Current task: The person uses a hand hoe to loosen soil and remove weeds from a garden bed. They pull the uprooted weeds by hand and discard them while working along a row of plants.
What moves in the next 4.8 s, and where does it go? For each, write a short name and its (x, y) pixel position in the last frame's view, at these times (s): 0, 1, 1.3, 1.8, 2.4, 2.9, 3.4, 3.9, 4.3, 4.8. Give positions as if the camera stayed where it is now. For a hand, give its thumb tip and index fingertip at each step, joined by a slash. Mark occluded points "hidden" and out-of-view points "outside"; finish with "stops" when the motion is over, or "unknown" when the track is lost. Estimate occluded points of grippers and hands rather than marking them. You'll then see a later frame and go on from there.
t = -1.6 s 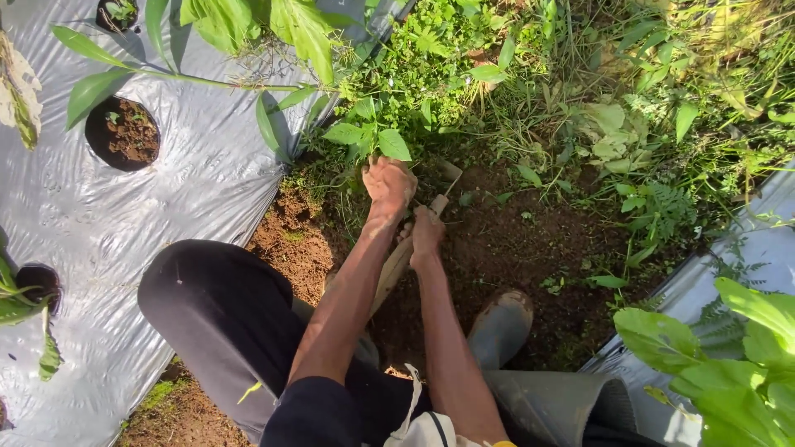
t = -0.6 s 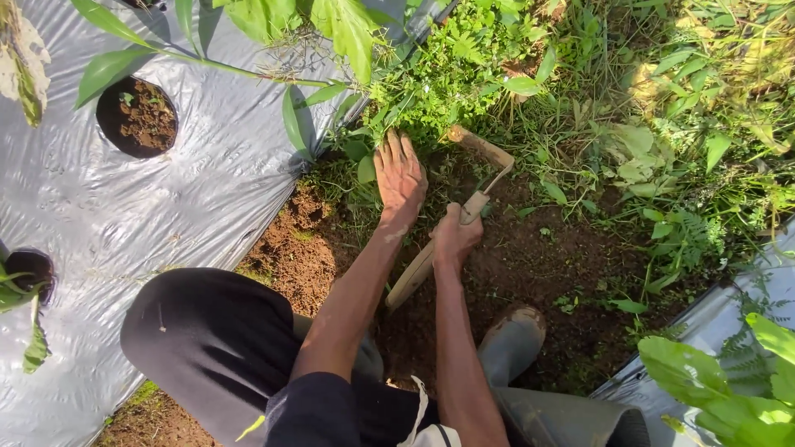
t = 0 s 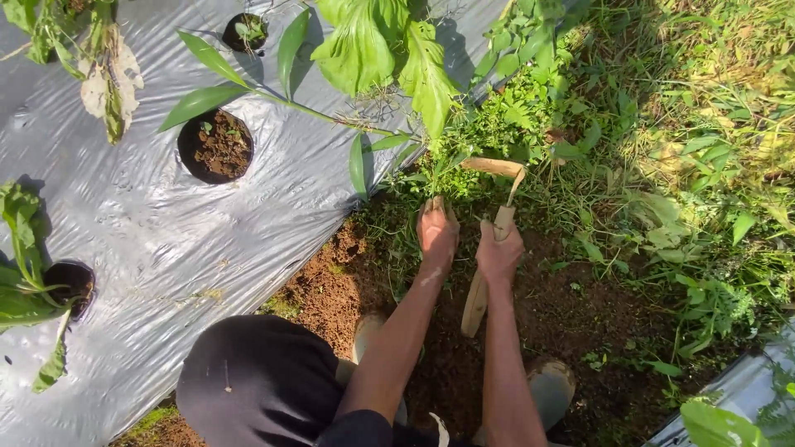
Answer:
wooden-handled hand hoe: (503, 223) (501, 251) (533, 229) (535, 230) (551, 230) (523, 235) (516, 238) (517, 245) (485, 250) (480, 235)
left hand: (452, 214)/(443, 199) (454, 218)/(446, 207) (453, 219)/(444, 206) (452, 223)/(441, 208) (460, 219)/(449, 214) (459, 223)/(449, 219) (460, 224)/(448, 219) (464, 226)/(450, 220) (466, 228)/(450, 221) (459, 221)/(438, 213)
right hand: (491, 228)/(489, 235) (492, 248)/(492, 254) (509, 225)/(505, 229) (512, 227)/(509, 230) (530, 221)/(524, 223) (507, 231)/(504, 231) (504, 238)/(509, 237) (506, 246)/(514, 241) (474, 253)/(475, 252) (481, 235)/(478, 242)

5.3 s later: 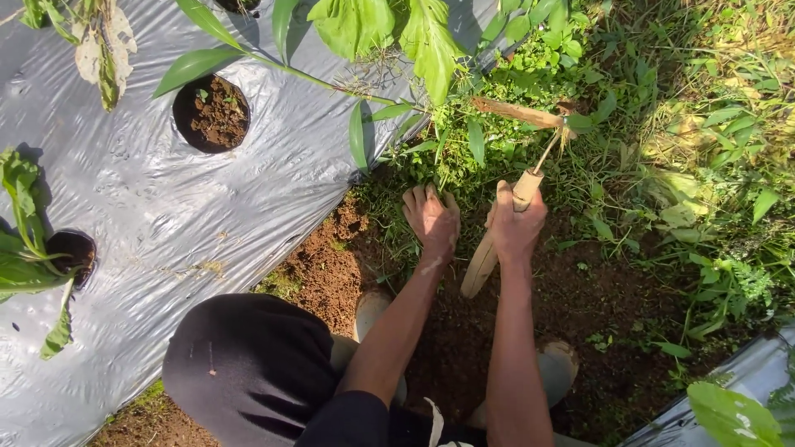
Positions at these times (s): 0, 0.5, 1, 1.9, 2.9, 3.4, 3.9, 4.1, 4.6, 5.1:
wooden-handled hand hoe: (524, 192) (530, 196) (520, 208) (502, 212) (512, 225) (515, 235) (502, 248) (510, 253) (500, 264) (503, 260)
bunch of uprooted green weeds: (396, 225) (396, 225) (396, 225) (396, 225) (396, 225) (396, 225) (396, 225) (396, 225) (433, 223) (482, 225)
left hand: (444, 193)/(432, 190) (454, 208)/(439, 197) (465, 201)/(436, 181) (466, 212)/(447, 204) (476, 204)/(459, 181) (479, 215)/(467, 204) (473, 216)/(463, 209) (471, 218)/(462, 211) (452, 213)/(424, 199) (486, 209)/(454, 201)
right hand: (500, 187)/(498, 197) (513, 198)/(511, 204) (507, 211)/(508, 220) (491, 213)/(498, 205) (503, 223)/(503, 231) (507, 230)/(503, 235) (490, 242)/(484, 249) (499, 242)/(492, 249) (508, 247)/(494, 257) (509, 247)/(510, 253)

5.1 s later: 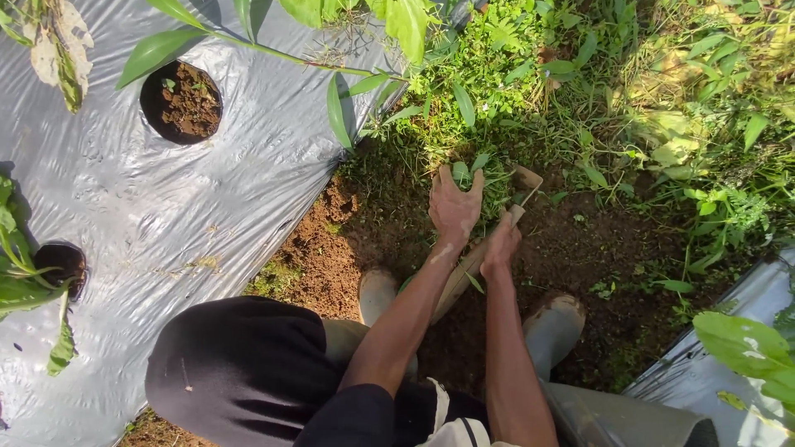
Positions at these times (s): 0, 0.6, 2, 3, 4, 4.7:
wooden-handled hand hoe: (503, 225) (501, 229) (475, 258) (513, 215) (473, 161) (482, 159)
bunch of uprooted green weeds: (478, 189) (469, 198) (485, 191) (484, 191) (493, 222) (493, 222)
left hand: (480, 173)/(448, 170) (443, 183)/(427, 176) (464, 173)/(434, 182) (459, 175)/(439, 191) (438, 188)/(432, 172) (441, 190)/(436, 176)
right hand: (508, 210)/(509, 218) (505, 222)/(509, 224) (498, 214)/(501, 220) (508, 205)/(513, 201) (462, 175)/(474, 164) (466, 175)/(486, 149)

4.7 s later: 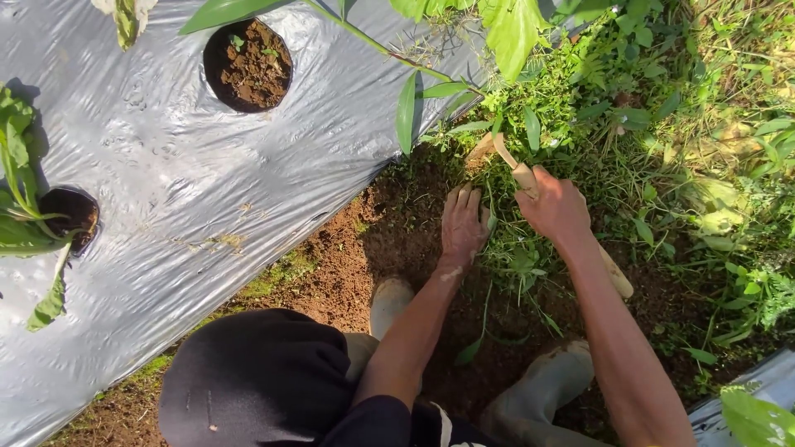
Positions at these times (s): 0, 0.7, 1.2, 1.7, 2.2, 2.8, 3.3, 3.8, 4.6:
wooden-handled hand hoe: (530, 186) (565, 187) (565, 201) (573, 192) (539, 191) (550, 182) (619, 196) (583, 189) (473, 222)
left hand: (482, 209)/(479, 194) (497, 205)/(483, 179) (493, 209)/(487, 191) (490, 216)/(483, 197) (498, 211)/(488, 195) (501, 206)/(485, 194) (562, 221)/(549, 202) (472, 152)/(486, 126) (434, 143)/(432, 145)
right hand: (512, 199)/(535, 177) (552, 193)/(557, 180) (553, 206)/(555, 203) (556, 192)/(559, 191) (531, 196)/(536, 190) (537, 195)/(543, 192) (598, 192)/(600, 198) (562, 187)/(563, 195) (467, 201)/(461, 209)

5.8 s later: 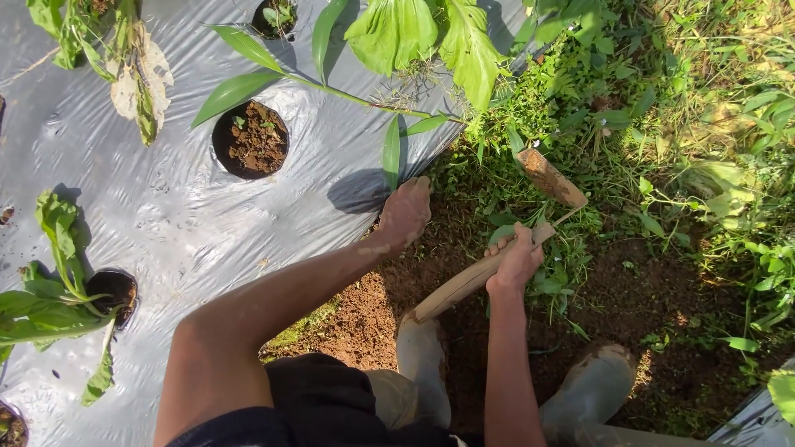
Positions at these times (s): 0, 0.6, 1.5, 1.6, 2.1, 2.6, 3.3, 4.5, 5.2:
wooden-handled hand hoe: (519, 246) (523, 246) (523, 248) (524, 248) (523, 246) (524, 247) (526, 247) (475, 241) (498, 248)
left hand: (429, 197)/(428, 194) (441, 197)/(442, 193) (445, 253)/(437, 258) (434, 233)/(433, 237) (441, 175)/(432, 179) (443, 206)/(448, 215) (434, 178)/(441, 189) (444, 180)/(450, 194) (446, 194)/(443, 201)
right hand: (518, 226)/(513, 236) (519, 227)/(513, 235) (518, 228)/(515, 234) (519, 227)/(516, 234) (520, 227)/(516, 236) (521, 228)/(518, 237) (520, 228)/(518, 239) (474, 231)/(470, 234) (496, 230)/(490, 233)

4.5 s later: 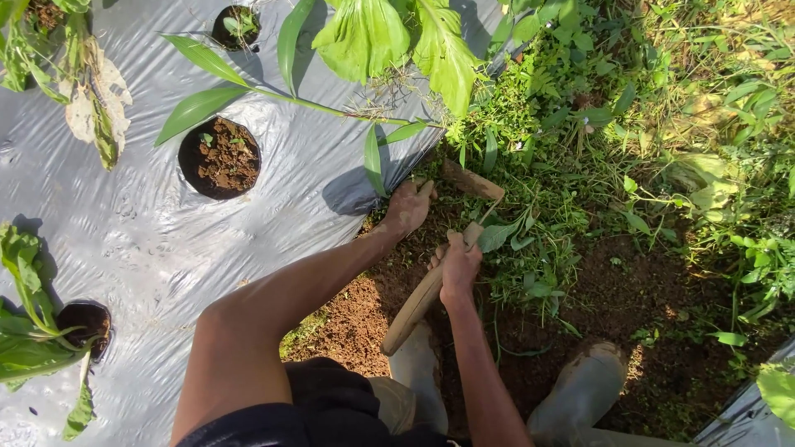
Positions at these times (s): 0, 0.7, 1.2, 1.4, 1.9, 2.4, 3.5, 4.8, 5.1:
wooden-handled hand hoe: (462, 245) (486, 251) (471, 251) (475, 247) (460, 252) (468, 246) (503, 245) (477, 251) (481, 250)
left hand: (429, 181)/(436, 195) (432, 195)/(429, 202) (429, 217)/(423, 218) (430, 217)/(424, 218) (433, 218)/(428, 218) (428, 222)/(423, 221) (441, 200)/(466, 180) (415, 233)/(435, 215) (434, 210)/(457, 187)
right hand: (461, 234)/(456, 238) (483, 233)/(477, 235) (461, 238)/(456, 241) (469, 235)/(464, 231) (446, 241)/(447, 238) (455, 237)/(458, 234) (491, 233)/(494, 229) (469, 238)/(470, 233) (471, 239)/(472, 235)

